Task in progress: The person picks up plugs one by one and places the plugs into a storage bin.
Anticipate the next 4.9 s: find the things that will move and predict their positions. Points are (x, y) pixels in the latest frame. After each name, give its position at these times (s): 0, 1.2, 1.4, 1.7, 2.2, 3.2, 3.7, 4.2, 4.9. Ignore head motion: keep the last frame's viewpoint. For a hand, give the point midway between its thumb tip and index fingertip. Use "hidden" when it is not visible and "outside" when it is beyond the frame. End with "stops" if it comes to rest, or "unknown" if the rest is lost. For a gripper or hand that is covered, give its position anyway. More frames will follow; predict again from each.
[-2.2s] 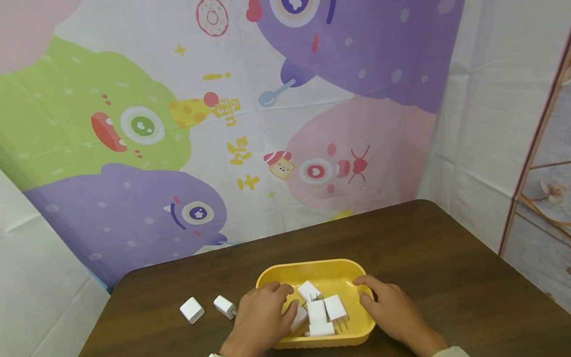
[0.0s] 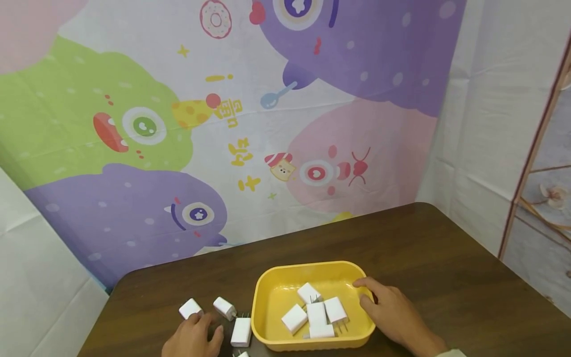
white plug adapter: hidden hidden outside outside hidden outside (211, 356) (214, 352) (217, 341)
left hand: (221, 319) (224, 337) (228, 341) (228, 344) unknown

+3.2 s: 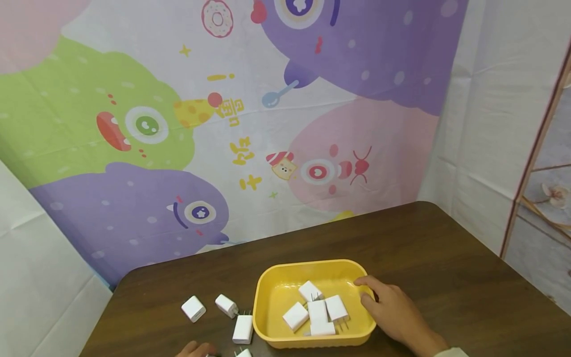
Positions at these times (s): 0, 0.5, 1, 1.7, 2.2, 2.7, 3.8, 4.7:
white plug adapter: (211, 356) (213, 352) (216, 349) (219, 338) (224, 334) (227, 328) (250, 314) (259, 307)

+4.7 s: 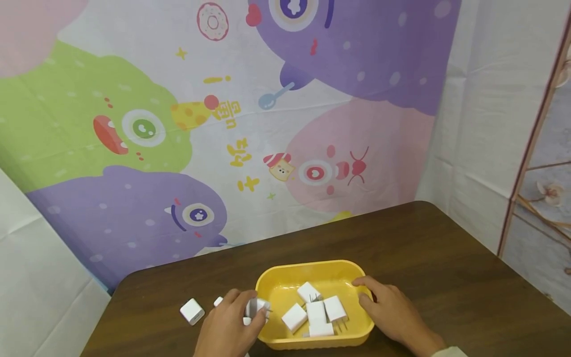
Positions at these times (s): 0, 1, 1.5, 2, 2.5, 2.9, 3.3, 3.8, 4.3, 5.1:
white plug adapter: (258, 308) (272, 305) (276, 306) (278, 308) (281, 308) (283, 300) (284, 294) (289, 296) (283, 296) (283, 296)
left hand: (261, 297) (275, 293) (277, 294) (280, 295) (282, 298) (281, 293) (282, 286) (281, 285) (276, 274) (252, 278)

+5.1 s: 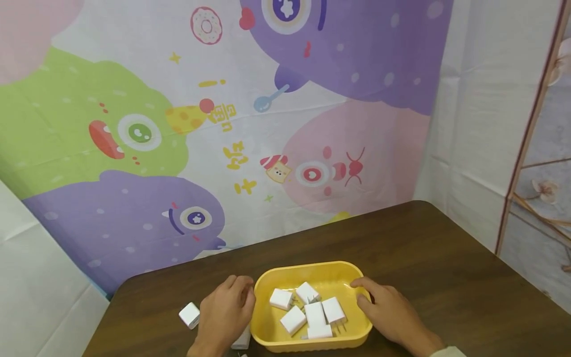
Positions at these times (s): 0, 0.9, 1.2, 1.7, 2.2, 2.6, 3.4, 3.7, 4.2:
left hand: (250, 281) (227, 298) (225, 300) (228, 299) (228, 300) (228, 300) (222, 300) (225, 294) (227, 292)

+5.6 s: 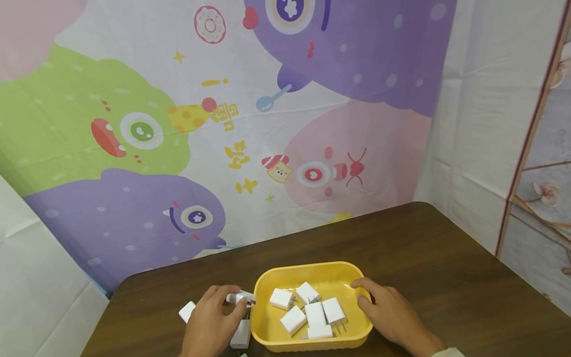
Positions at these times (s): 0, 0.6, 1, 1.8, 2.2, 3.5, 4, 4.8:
white plug adapter: (240, 298) (248, 298) (255, 299) (279, 301) (289, 301) (317, 295) (327, 295) (336, 288)
left hand: (243, 290) (250, 288) (256, 289) (279, 296) (287, 297) (314, 287) (321, 288) (323, 288)

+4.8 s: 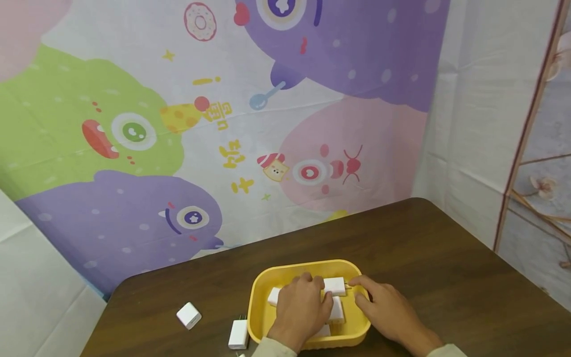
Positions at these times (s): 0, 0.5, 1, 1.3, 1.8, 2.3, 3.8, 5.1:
left hand: (321, 286) (316, 291) (312, 292) (311, 293) (307, 291) (297, 297) (248, 317) (240, 343)

